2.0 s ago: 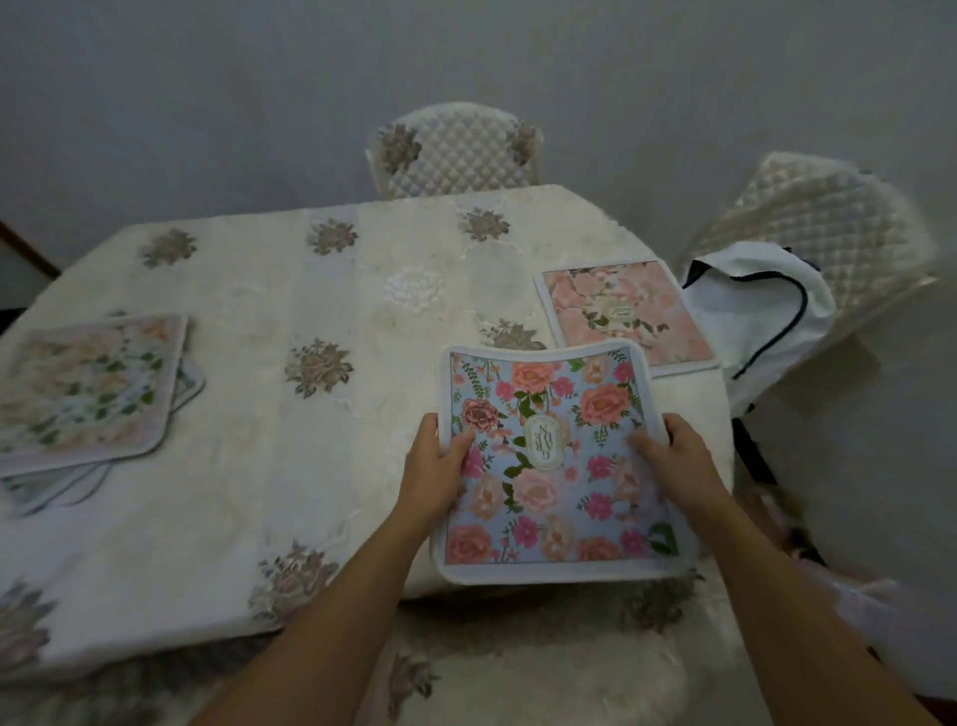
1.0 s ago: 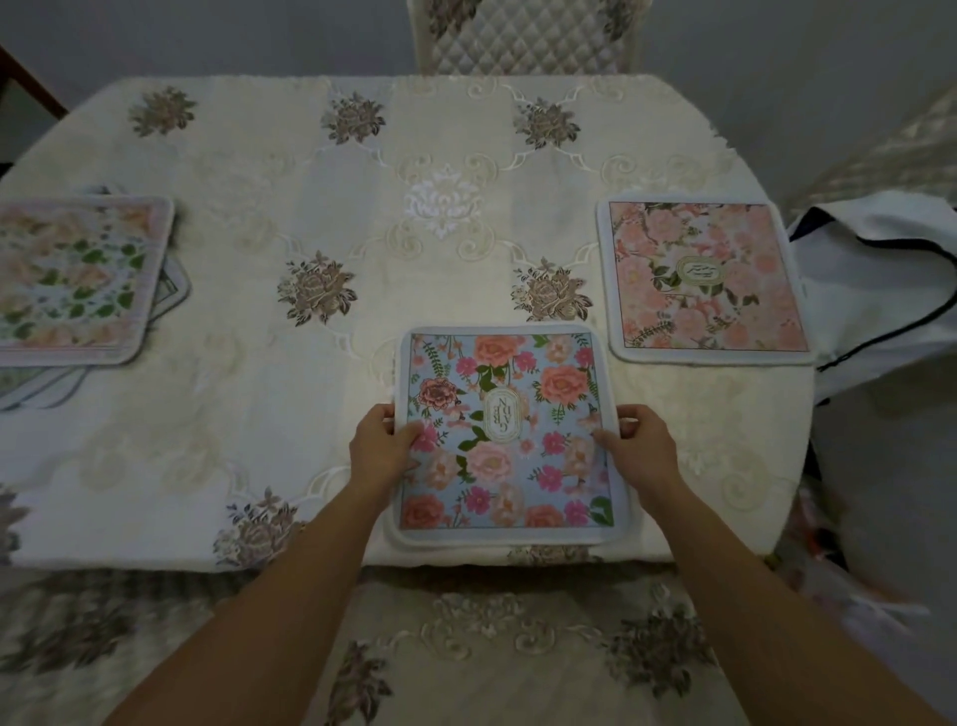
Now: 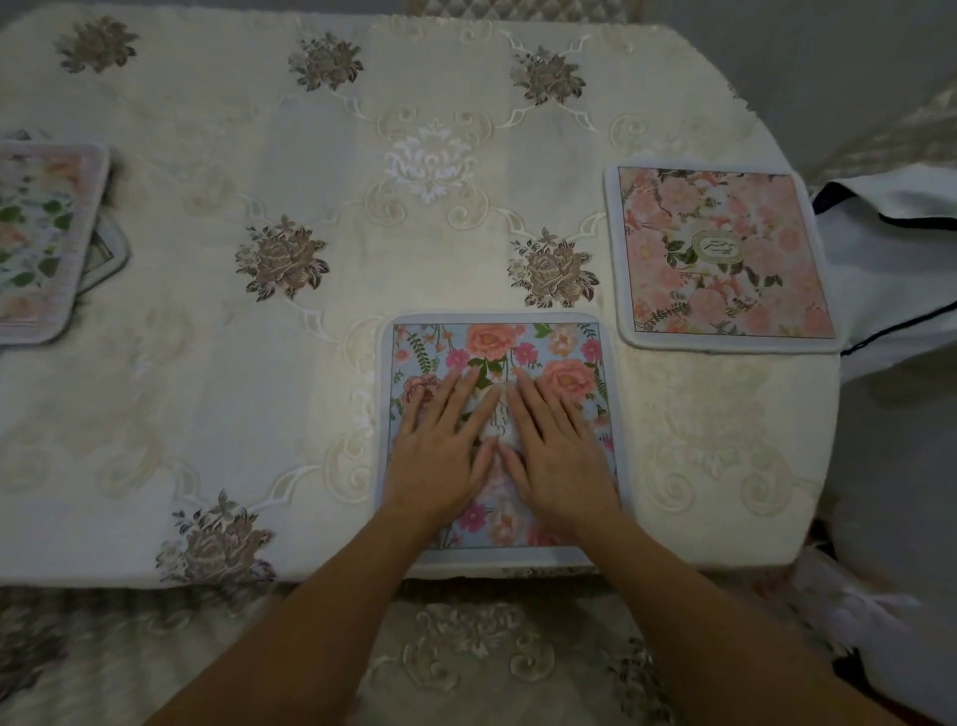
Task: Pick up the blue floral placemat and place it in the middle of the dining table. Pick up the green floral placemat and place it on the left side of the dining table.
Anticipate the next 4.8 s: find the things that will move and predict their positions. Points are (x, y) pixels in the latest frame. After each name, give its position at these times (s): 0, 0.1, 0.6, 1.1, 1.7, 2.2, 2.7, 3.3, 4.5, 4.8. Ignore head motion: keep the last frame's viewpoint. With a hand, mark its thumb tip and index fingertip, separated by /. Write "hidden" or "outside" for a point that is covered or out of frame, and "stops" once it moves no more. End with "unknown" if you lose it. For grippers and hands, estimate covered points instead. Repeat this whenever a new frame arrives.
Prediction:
left hand: (491, 438)/(487, 389) (475, 439)/(464, 384) (460, 438)/(448, 383) (487, 411)/(467, 331) (459, 420)/(434, 326) outside outside outside outside outside
right hand: (503, 445)/(520, 390) (518, 446)/(543, 386) (547, 440)/(573, 376) (593, 416)/(610, 357) (571, 426)/(596, 340) (164, 591)/(139, 487) outside outside outside outside

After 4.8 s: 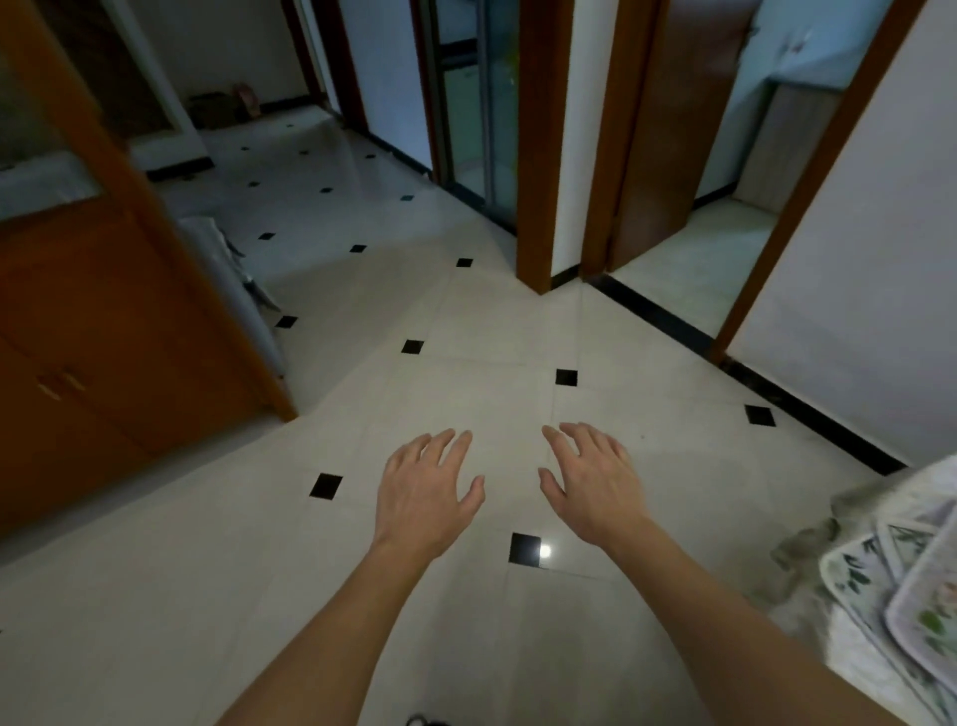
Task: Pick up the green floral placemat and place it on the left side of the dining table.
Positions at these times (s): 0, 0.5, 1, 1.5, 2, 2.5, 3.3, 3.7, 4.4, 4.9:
green-leaf floral placemat with pink border: (933, 614) (933, 614) (933, 614) (933, 614) (933, 614) (933, 614) outside outside outside outside
left hand: (478, 477)/(461, 439) (546, 342)/(541, 324) (649, 290)/(660, 267) (812, 313)/(831, 296) outside outside outside outside outside outside
right hand: (545, 476)/(553, 438) (601, 355)/(620, 337) (678, 301)/(706, 308) (847, 331)/(873, 342) outside outside outside outside outside outside

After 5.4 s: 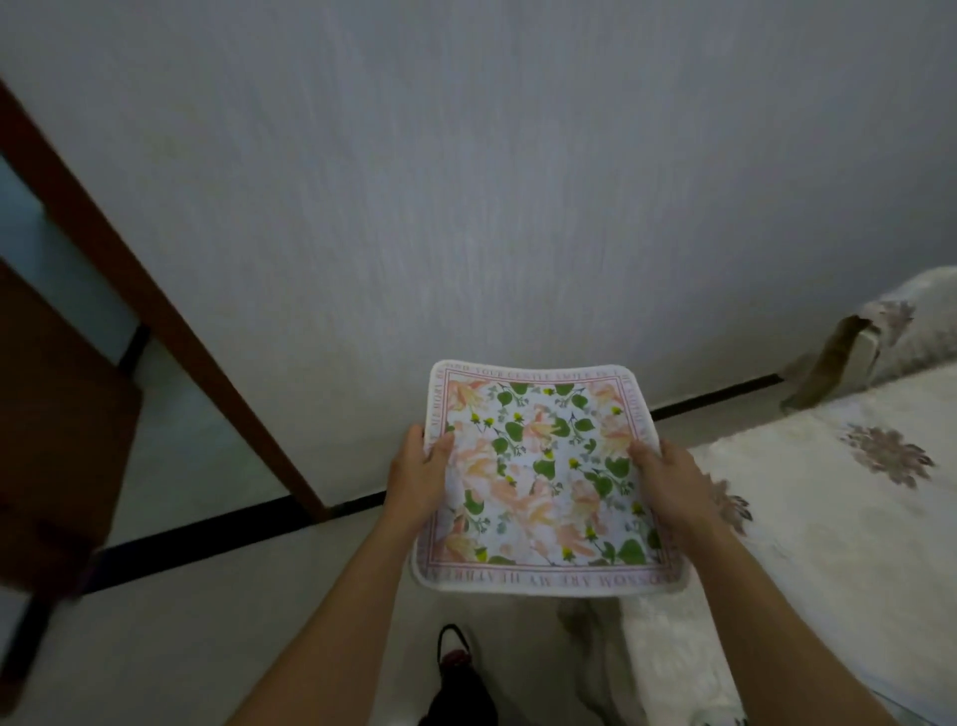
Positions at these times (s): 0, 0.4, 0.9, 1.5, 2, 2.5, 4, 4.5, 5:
green-leaf floral placemat with pink border: (543, 473) (491, 390) (512, 317) (643, 279) (744, 260) (838, 239) outside outside outside
left hand: (447, 435)/(448, 437) (416, 357)/(417, 362) (459, 275)/(459, 280) (607, 233)/(606, 238) (713, 219)/(712, 222) (814, 201)/(810, 208) outside outside outside
right hand: (637, 444)/(636, 454) (559, 367)/(558, 377) (573, 311)/(573, 323) (706, 287)/(700, 295) (819, 268)/(812, 280) (910, 246)/(906, 254) outside outside outside

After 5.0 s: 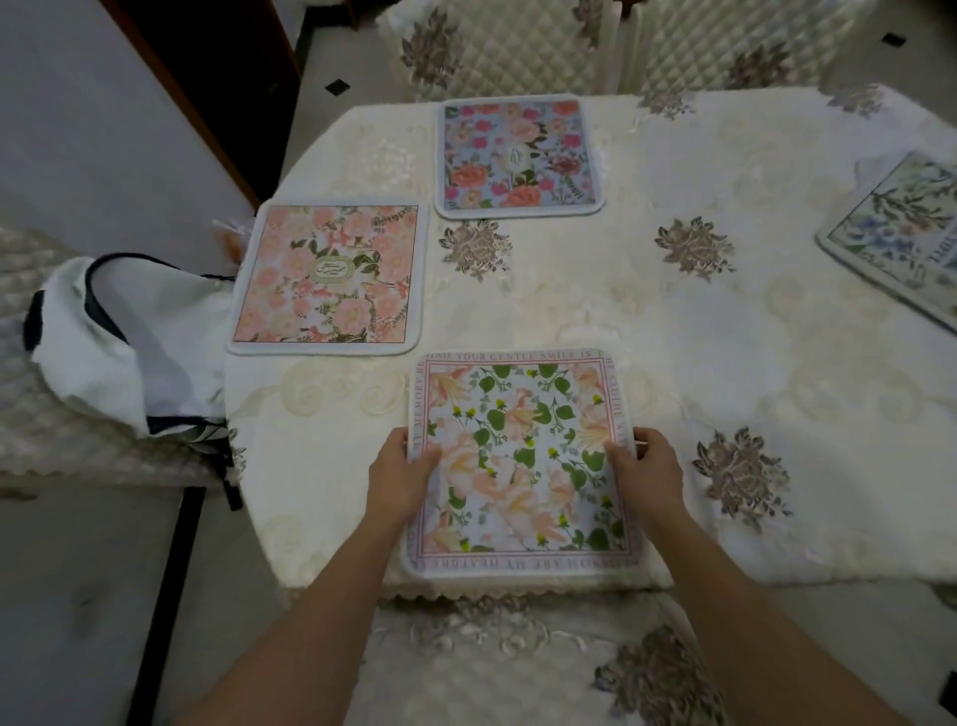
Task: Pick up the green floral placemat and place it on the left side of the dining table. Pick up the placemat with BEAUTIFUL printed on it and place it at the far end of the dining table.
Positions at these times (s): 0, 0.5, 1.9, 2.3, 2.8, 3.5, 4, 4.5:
left hand: (436, 445)/(426, 440) (432, 459)/(404, 424) (513, 432)/(497, 374) (533, 423)/(515, 359) (669, 460)/(664, 386) outside outside outside
right hand: (612, 440)/(621, 436) (606, 445)/(626, 434) (568, 432)/(580, 380) (567, 422)/(578, 363) (717, 483)/(742, 423) outside outside outside

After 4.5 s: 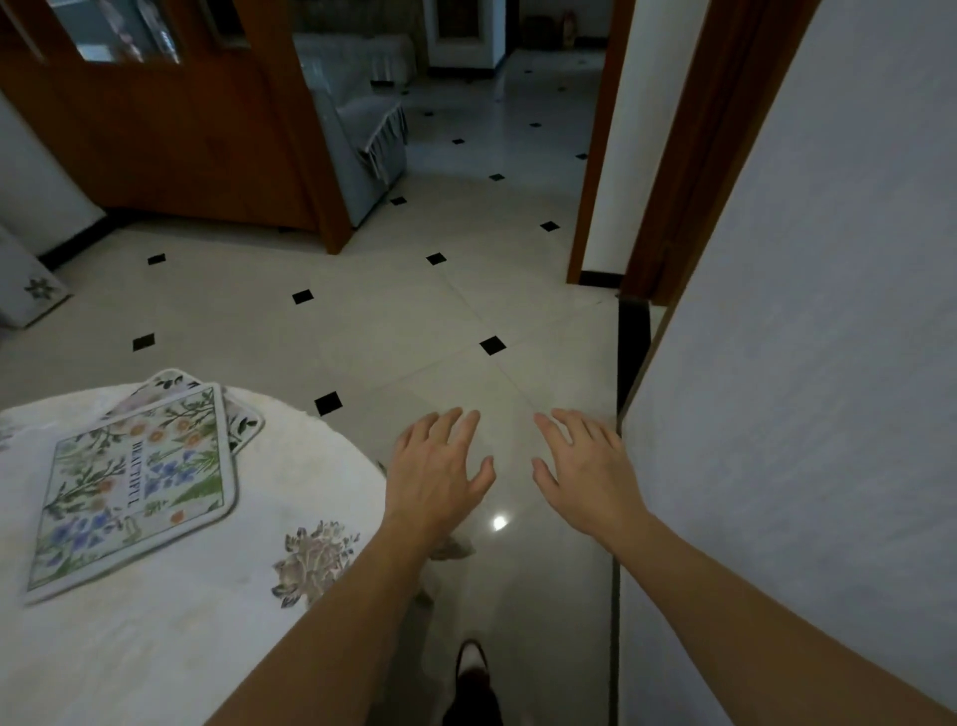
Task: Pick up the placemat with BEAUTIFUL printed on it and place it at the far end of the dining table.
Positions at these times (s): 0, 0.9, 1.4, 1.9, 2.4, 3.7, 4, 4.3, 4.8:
left hand: (489, 457)/(469, 415) (420, 263)/(404, 247) (374, 226)/(357, 219) (288, 218)/(261, 217) (170, 250)/(139, 257) (175, 453)/(198, 481) (188, 449)/(219, 470) (195, 456)/(216, 467) (184, 464)/(192, 473)
right hand: (541, 462)/(546, 428) (458, 257)/(462, 248) (413, 217)/(412, 209) (315, 209)/(304, 202) (207, 246)/(187, 236) (35, 468)/(6, 497) (51, 481)/(29, 506) (51, 488)/(24, 511) (53, 481)/(61, 474)

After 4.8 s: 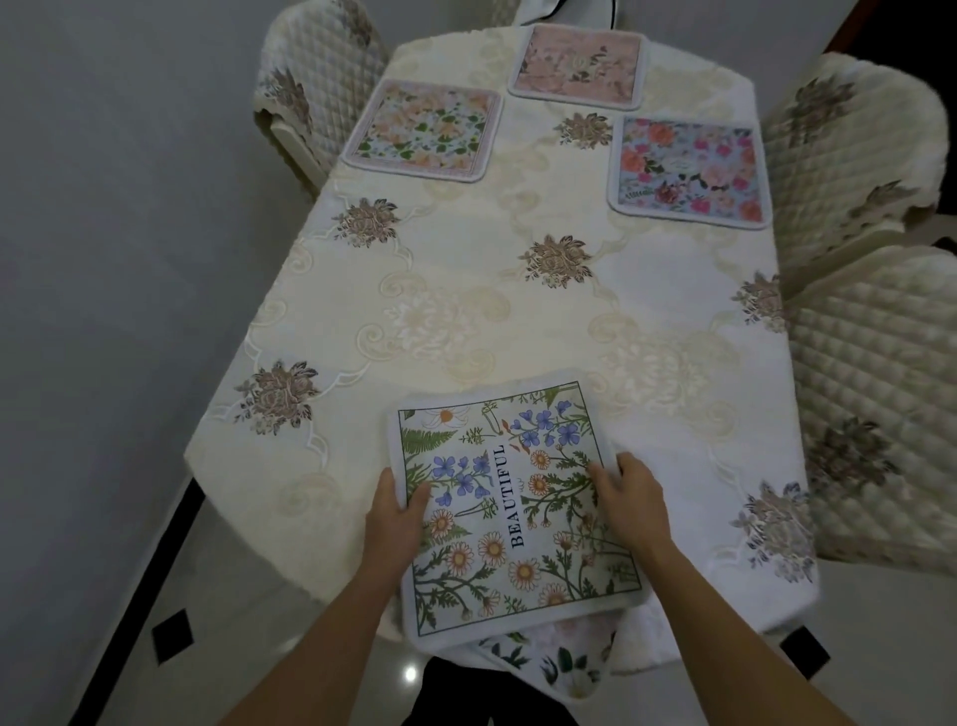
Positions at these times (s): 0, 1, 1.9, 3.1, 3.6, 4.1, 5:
wildflower placemat printed BEAUTIFUL: (511, 503) (436, 400) (29, 709) outside outside (117, 182) (346, 233)
left hand: (423, 485)/(418, 480) (299, 369)/(306, 385) outside outside outside (18, 135)/(33, 143) (354, 148)/(350, 158)
right hand: (592, 465)/(599, 480) (552, 346)/(551, 353) (109, 533)/(132, 533) outside (32, 237)/(45, 244) (199, 160)/(212, 171) (353, 284)/(350, 292)

